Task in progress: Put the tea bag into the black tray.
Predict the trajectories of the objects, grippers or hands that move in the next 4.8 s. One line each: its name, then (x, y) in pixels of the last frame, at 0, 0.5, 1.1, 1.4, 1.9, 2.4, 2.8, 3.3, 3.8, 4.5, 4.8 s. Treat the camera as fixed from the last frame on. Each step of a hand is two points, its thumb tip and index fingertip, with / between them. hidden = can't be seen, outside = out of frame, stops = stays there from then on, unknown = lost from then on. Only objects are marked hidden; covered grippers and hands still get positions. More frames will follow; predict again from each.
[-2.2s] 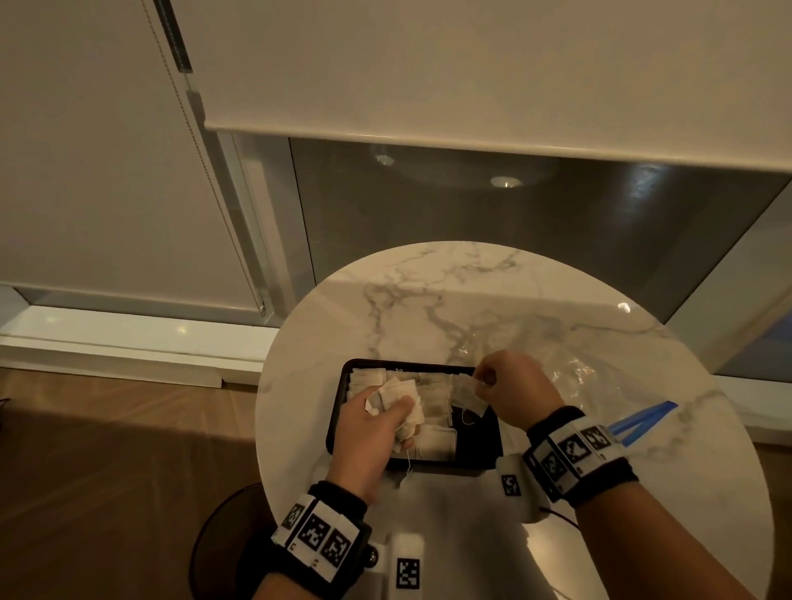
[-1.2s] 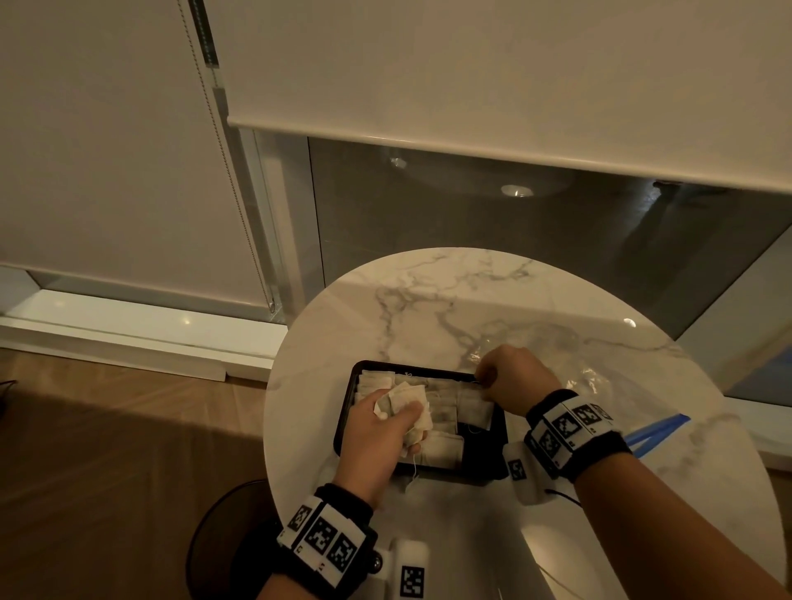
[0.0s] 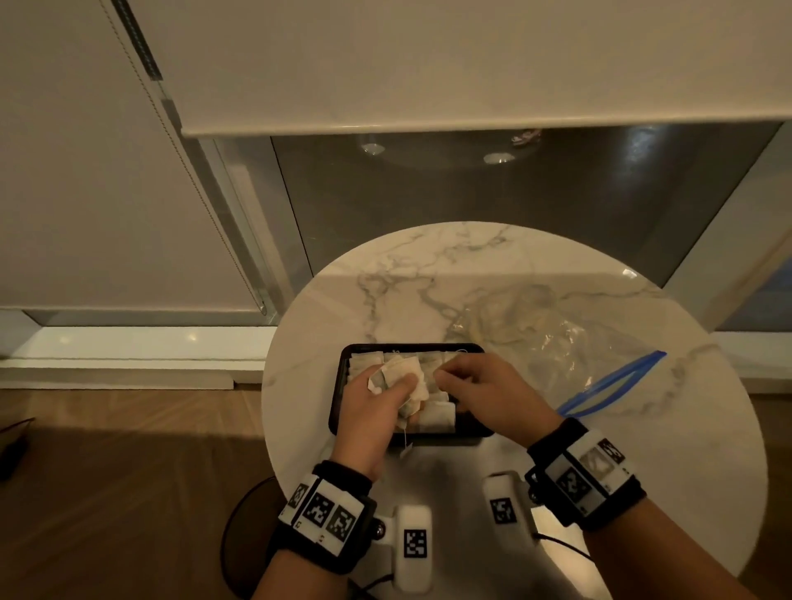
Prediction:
bunch of white tea bags: (401, 381) (438, 387) (441, 391) (401, 398) (399, 401) (394, 400) (394, 396) (431, 401) (444, 414) (428, 431) (430, 434)
white tea bag: hidden (453, 374) (472, 375) (493, 365) (464, 378) (458, 378) (454, 385) hidden hidden (464, 390) (464, 390)
white tea bag: hidden hidden hidden hidden hidden hidden hidden (432, 379) (462, 378) (475, 453) (469, 465)
left hand: (413, 378)/(412, 366) (450, 385)/(451, 375) (461, 388)/(458, 384) (419, 387)/(420, 389) (413, 391)/(417, 398) (409, 392)/(410, 402) (407, 385)/(414, 393) (441, 378)/(454, 380) (457, 391)/(464, 393) (415, 415)/(441, 400) (431, 425)/(432, 398)
right hand: (437, 373)/(433, 385) (462, 390)/(467, 396) (479, 385)/(475, 383) (505, 364)/(499, 362) (475, 367)/(466, 369) (470, 364)/(459, 362) (474, 381)/(450, 382) (444, 391)/(451, 390) (480, 382)/(481, 381) (479, 449)/(476, 443) (482, 473)/(493, 485)

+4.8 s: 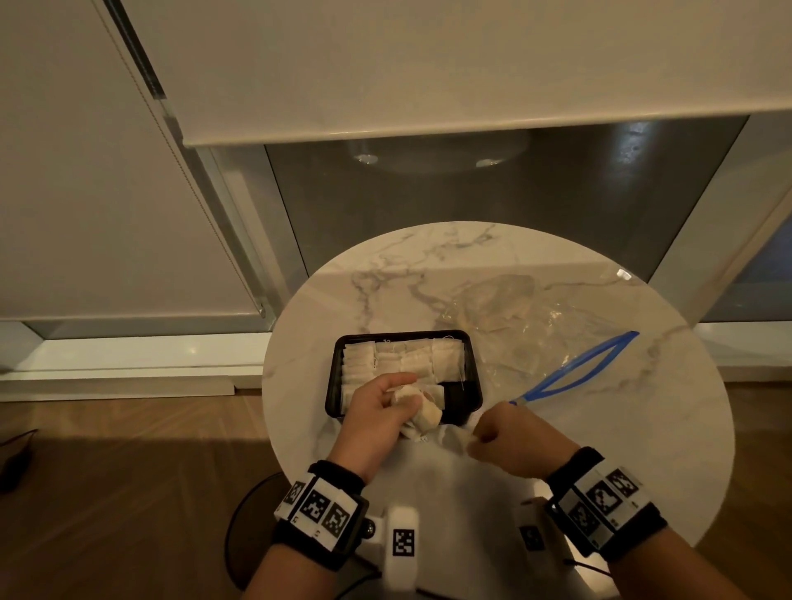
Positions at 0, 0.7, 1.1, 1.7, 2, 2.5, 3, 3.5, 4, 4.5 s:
bunch of white tea bags: (418, 409) (390, 397) (402, 404) hidden hidden hidden hidden hidden hidden hidden
white tea bag: (457, 439) (457, 432) (460, 448) (475, 460) stops
white tea bag: hidden hidden hidden (446, 389) (459, 384) (463, 364) (450, 374) (448, 375) (441, 374) hidden
left hand: (419, 401)/(419, 376) (398, 382)/(394, 367) (403, 381)/(405, 369) (437, 368)/(448, 350) (451, 379)/(450, 354) (429, 403)/(432, 396) (427, 405)/(433, 408) (463, 399)/(450, 414) (468, 404)/(460, 411) (489, 384)/(491, 388)
right hand: (468, 445)/(478, 456) (465, 434)/(464, 433) (466, 449)/(465, 446) (462, 381)/(458, 370) (469, 381)/(464, 365) (478, 356)/(470, 356) (458, 362)/(450, 361) (461, 356)/(449, 349) (446, 373)/(448, 378) (514, 363)/(505, 359)

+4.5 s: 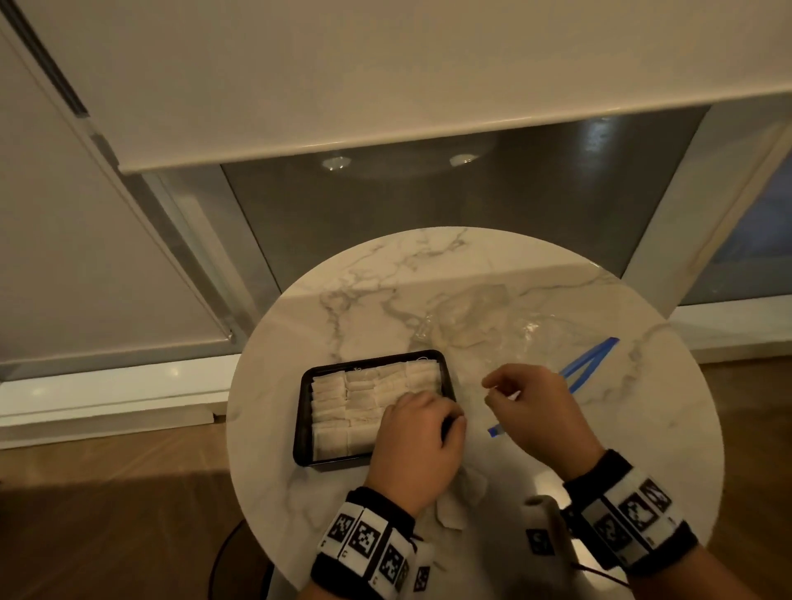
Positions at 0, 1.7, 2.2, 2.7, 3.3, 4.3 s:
black tray: (375, 408) (358, 412) stops
left hand: (465, 417)/(468, 418) (486, 409)/(523, 373) (481, 406)/(511, 376) (479, 404)/(508, 374) (493, 409)/(516, 370) (502, 425)/(523, 379)
right hand: (491, 390)/(481, 386) (496, 334)/(508, 302) unknown

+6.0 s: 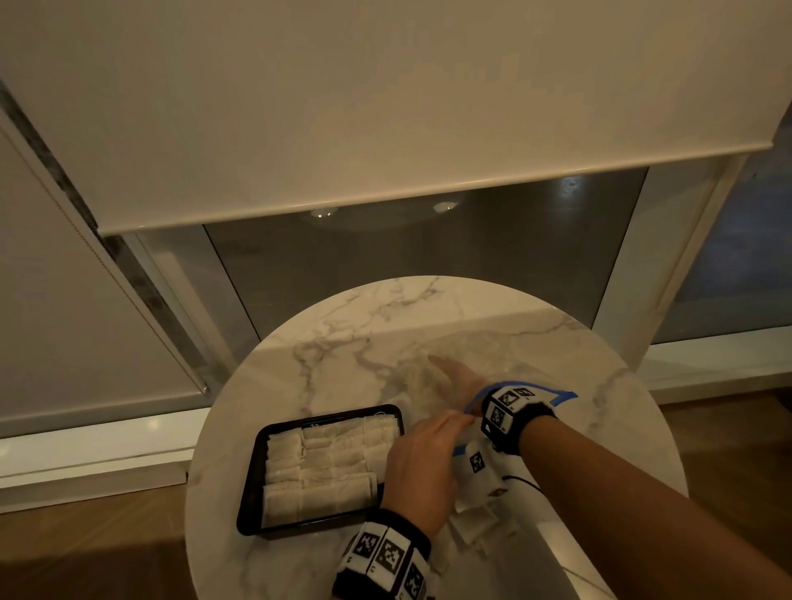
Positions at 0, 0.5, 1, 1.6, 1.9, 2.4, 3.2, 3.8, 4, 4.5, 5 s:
white tea bag: hidden hidden hidden (487, 440) (480, 473) (445, 508) (470, 493) (425, 503) (415, 495) (384, 448) (381, 470)
left hand: (441, 465)/(477, 419) (437, 457)/(460, 421) (433, 455)/(459, 411) (468, 443)/(484, 413) (484, 486)/(484, 436) (435, 515)/(440, 504) (396, 533)/(395, 529) (416, 500)/(417, 492) (404, 497)/(401, 491) (355, 499)/(355, 495) (392, 497)/(396, 499)
right hand: (438, 382)/(440, 358) (432, 387)/(435, 374) (443, 400)/(446, 410) (489, 452)/(477, 438) (477, 488)/(462, 475) (454, 494)/(465, 498) (481, 478)/(476, 478) (429, 494)/(424, 483) (423, 500)/(416, 485) (388, 435)/(386, 436) (388, 453)/(383, 456)

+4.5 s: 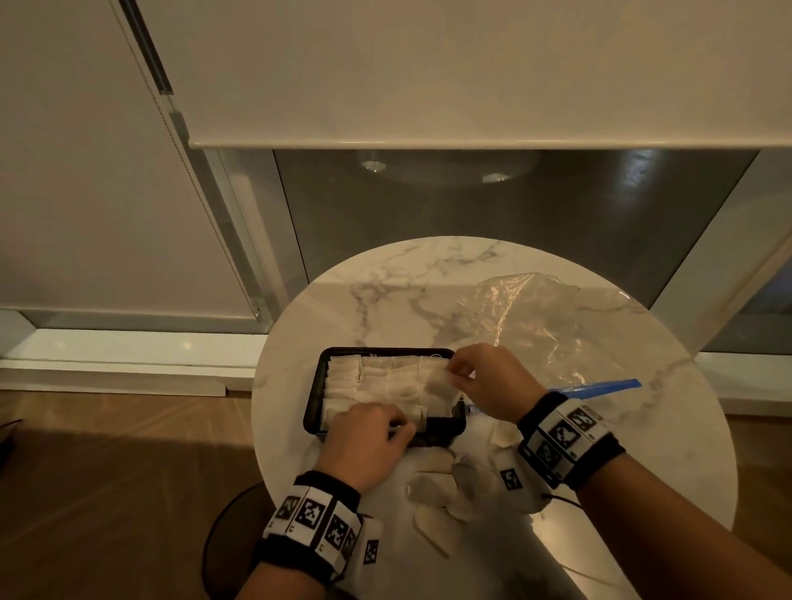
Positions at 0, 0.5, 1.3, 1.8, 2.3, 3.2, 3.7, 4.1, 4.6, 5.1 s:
white tea bag: (442, 385) (432, 405) (433, 400) (433, 402) (436, 403) (436, 403) hidden hidden hidden hidden
white tea bag: hidden hidden hidden hidden hidden (510, 435) (500, 432) (494, 437) (486, 397) (468, 394)
left hand: (414, 421)/(410, 419) (447, 427)/(447, 431) (449, 425)/(438, 438) (443, 426)/(435, 429) (448, 425)/(437, 439) (462, 423)/(451, 441) (461, 415)/(454, 406) (465, 421)/(460, 405) (486, 393)/(487, 379) (465, 391)/(466, 384)
right hand: (450, 372)/(447, 373) (443, 390)/(438, 392) (442, 385)/(436, 387) (442, 386)/(433, 390) (455, 354)/(451, 350) (512, 454)/(512, 417) (514, 434)/(511, 431) (501, 440)/(491, 432) (500, 402)/(495, 394) (483, 401)/(484, 393)

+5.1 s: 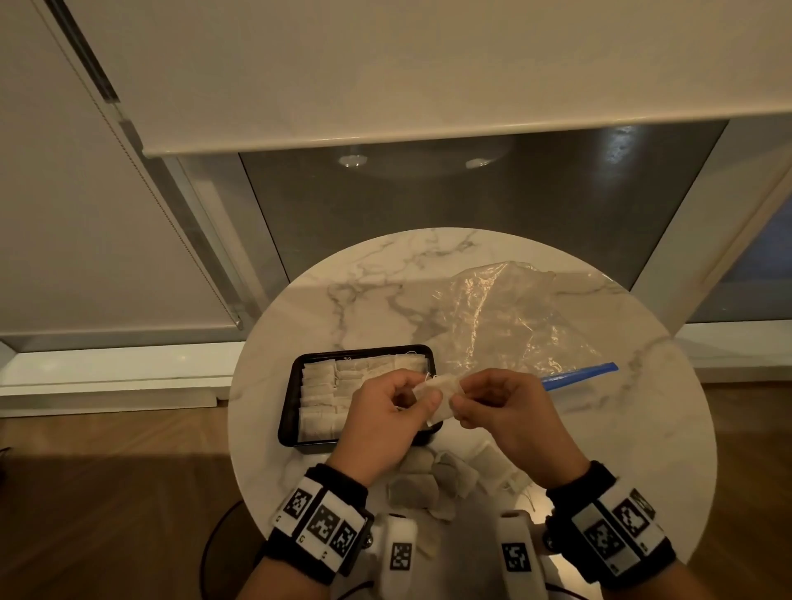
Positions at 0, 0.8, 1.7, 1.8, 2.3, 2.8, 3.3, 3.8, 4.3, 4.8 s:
white tea bag: (438, 395) (412, 404) (411, 402) (415, 403) hidden hidden hidden hidden (407, 414) (402, 413)
white tea bag: hidden hidden (522, 463) (522, 463) (525, 473) (519, 444) (492, 394) (456, 392) (469, 365) (400, 372)
white tea bag: hidden hidden hidden hidden hidden hidden (480, 418) (432, 409) (352, 377) (287, 384)
left hand: (435, 391)/(436, 384) (407, 399)/(410, 393) (409, 402)/(407, 387) (417, 394)/(414, 391) (434, 409)/(417, 443) (424, 406)/(418, 419) (466, 400)/(465, 385) (442, 406)/(443, 396) (356, 372)/(353, 366) (283, 367)/(289, 376)
right hand: (453, 400)/(455, 392) (453, 419)/(448, 404) (512, 409)/(509, 396) (522, 411)/(519, 400) (519, 456)/(529, 450) (521, 441)/(532, 442) (501, 400)/(504, 397) (467, 394)/(470, 381) (475, 373)/(474, 363) (408, 382)/(404, 376)

